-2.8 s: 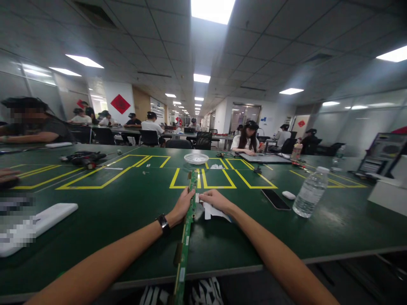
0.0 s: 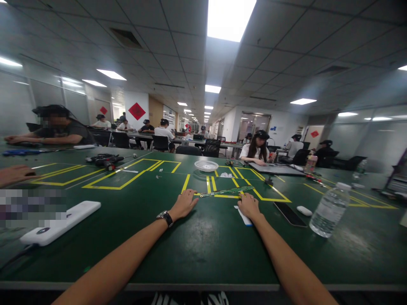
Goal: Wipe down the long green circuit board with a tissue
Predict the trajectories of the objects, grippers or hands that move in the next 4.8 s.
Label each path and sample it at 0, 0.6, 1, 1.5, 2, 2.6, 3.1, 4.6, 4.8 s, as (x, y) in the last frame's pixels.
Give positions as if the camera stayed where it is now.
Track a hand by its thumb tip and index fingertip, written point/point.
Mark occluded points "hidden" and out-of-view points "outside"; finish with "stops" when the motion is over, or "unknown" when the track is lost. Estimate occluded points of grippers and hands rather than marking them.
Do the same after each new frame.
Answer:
long green circuit board: (224, 192) (220, 195) (222, 194) (226, 196) (227, 203) (224, 215) (220, 214) (203, 212) (202, 216)
white tissue strip with blue edge: (244, 216) (254, 210) (254, 210) (254, 210) (254, 210) (254, 210) (254, 210) (242, 216) (238, 215)
left hand: (198, 199)/(198, 194) (200, 201)/(200, 197) (200, 202)/(201, 198) (199, 203)/(202, 201) (200, 204)/(202, 202) (201, 205)/(203, 203) (211, 200)/(214, 205) (202, 192)/(199, 192) (203, 194)/(202, 194)
right hand: (240, 201)/(240, 194) (221, 201)/(219, 192) (217, 203)/(215, 193) (219, 201)/(217, 199) (219, 203)/(219, 199) (218, 208)/(217, 203) (211, 204)/(210, 200) (236, 205)/(236, 203) (230, 204)/(228, 201)

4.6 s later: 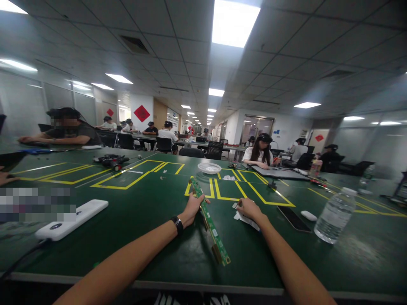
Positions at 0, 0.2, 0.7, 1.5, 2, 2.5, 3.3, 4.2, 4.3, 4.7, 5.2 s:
long green circuit board: (206, 213) (205, 218) (204, 221) (205, 222) (205, 221) (207, 222) (220, 211) (240, 195) (243, 194) (245, 194) (246, 194)
white tissue strip with blue edge: (245, 219) (241, 218) (230, 220) (230, 220) (232, 219) (233, 220) (245, 212) hidden hidden hidden (250, 209)
left hand: (206, 194)/(202, 194) (207, 196)/(206, 196) (213, 200)/(213, 199) (215, 202)/(216, 201) (215, 203)/(216, 201) (216, 206)/(219, 201) (207, 196)/(206, 194) (208, 202)/(208, 198) (208, 203)/(208, 198) (208, 205)/(208, 200) (208, 206)/(209, 202)
right hand: (238, 208)/(239, 206) (233, 207)/(231, 204) (217, 203)/(218, 205) (217, 200)/(219, 204) (217, 200)/(219, 204) (217, 203)/(219, 205) (237, 198)/(237, 200) (248, 204)/(245, 198) (248, 204)/(246, 196) (249, 204)/(248, 197) (251, 201)/(253, 199)

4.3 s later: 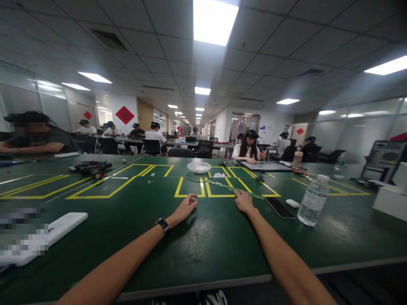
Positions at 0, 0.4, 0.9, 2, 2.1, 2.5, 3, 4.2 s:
long green circuit board: (232, 189) (234, 189) (235, 189) (218, 201) (220, 210) (231, 212) (220, 216) (197, 221)
white tissue strip with blue edge: hidden hidden (237, 203) (246, 207) (248, 207) (248, 207) (248, 207) (225, 213)
right hand: (238, 198)/(235, 191) (238, 198)/(238, 192) (240, 196)/(242, 193) (228, 197)/(225, 197) (225, 198)/(223, 199) (222, 203)/(224, 197) (207, 206)/(205, 194) (213, 202)/(213, 198)

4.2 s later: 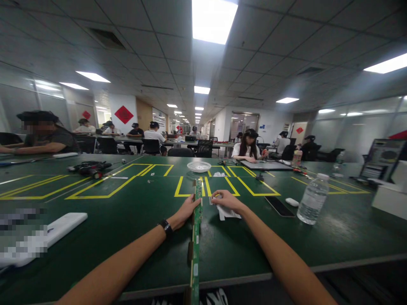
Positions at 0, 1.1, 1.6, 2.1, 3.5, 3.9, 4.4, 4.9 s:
long green circuit board: (197, 220) (198, 222) (198, 222) (198, 223) (224, 202) (226, 199) (226, 199) (232, 192)
white tissue strip with blue edge: (226, 212) (222, 217) (223, 217) (223, 218) (239, 206) (243, 206) stops
left hand: (203, 198)/(203, 196) (204, 200)/(206, 197) (204, 200)/(206, 197) (205, 202)/(206, 197) (194, 199)/(195, 195) (195, 201)/(196, 196) stops
right hand: (214, 201)/(213, 198) (206, 203)/(207, 203) (206, 203)/(207, 204) (205, 205)/(207, 205) (236, 199)/(236, 194) (243, 196)/(242, 194) (243, 197)/(240, 200) (245, 197)/(240, 189)

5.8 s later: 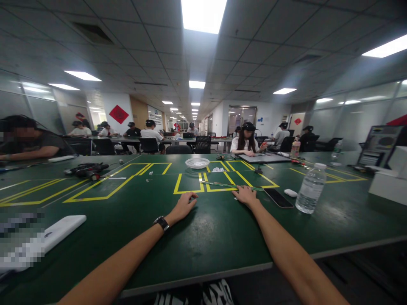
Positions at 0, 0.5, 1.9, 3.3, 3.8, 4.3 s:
long green circuit board: (230, 186) (208, 202) (217, 210) (195, 216) stops
white tissue strip with blue edge: (243, 199) (245, 197) (245, 197) (221, 200) (222, 203) (219, 206)
left hand: (195, 200)/(198, 198) (195, 197)/(197, 194) (200, 202)/(203, 200) (190, 187)/(191, 195) (196, 193)/(195, 197) (199, 193)/(199, 196)
right hand: (233, 190)/(238, 186) (216, 196)/(215, 194) (214, 203)/(209, 198) (217, 198)/(218, 190) (220, 199)/(219, 196) (210, 197)/(210, 193)

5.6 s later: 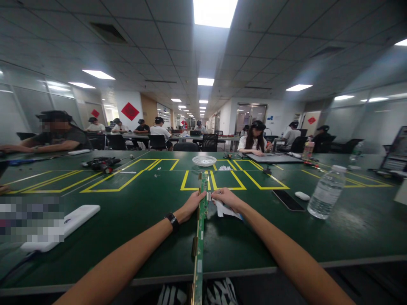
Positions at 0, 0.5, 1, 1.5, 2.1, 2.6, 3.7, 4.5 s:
long green circuit board: (202, 217) (202, 217) (201, 217) (217, 194) (236, 188) (233, 189) (233, 184) (227, 191)
white tissue strip with blue edge: (224, 209) (223, 210) (224, 213) (239, 199) (251, 198) (245, 196) (249, 196) (261, 199)
left hand: (208, 192)/(210, 194) (208, 193)/(211, 197) (208, 194)/(211, 199) (192, 184)/(195, 184) (196, 187)/(196, 186) (199, 189)/(200, 188) (203, 192)/(203, 190) (203, 192)/(204, 192)
right hand: (211, 196)/(212, 200) (210, 197)/(212, 201) (209, 198)/(211, 203) (234, 184)/(233, 189) (251, 186)/(254, 189) (247, 190)/(245, 186) (253, 190)/(251, 184) (232, 193)/(228, 190)

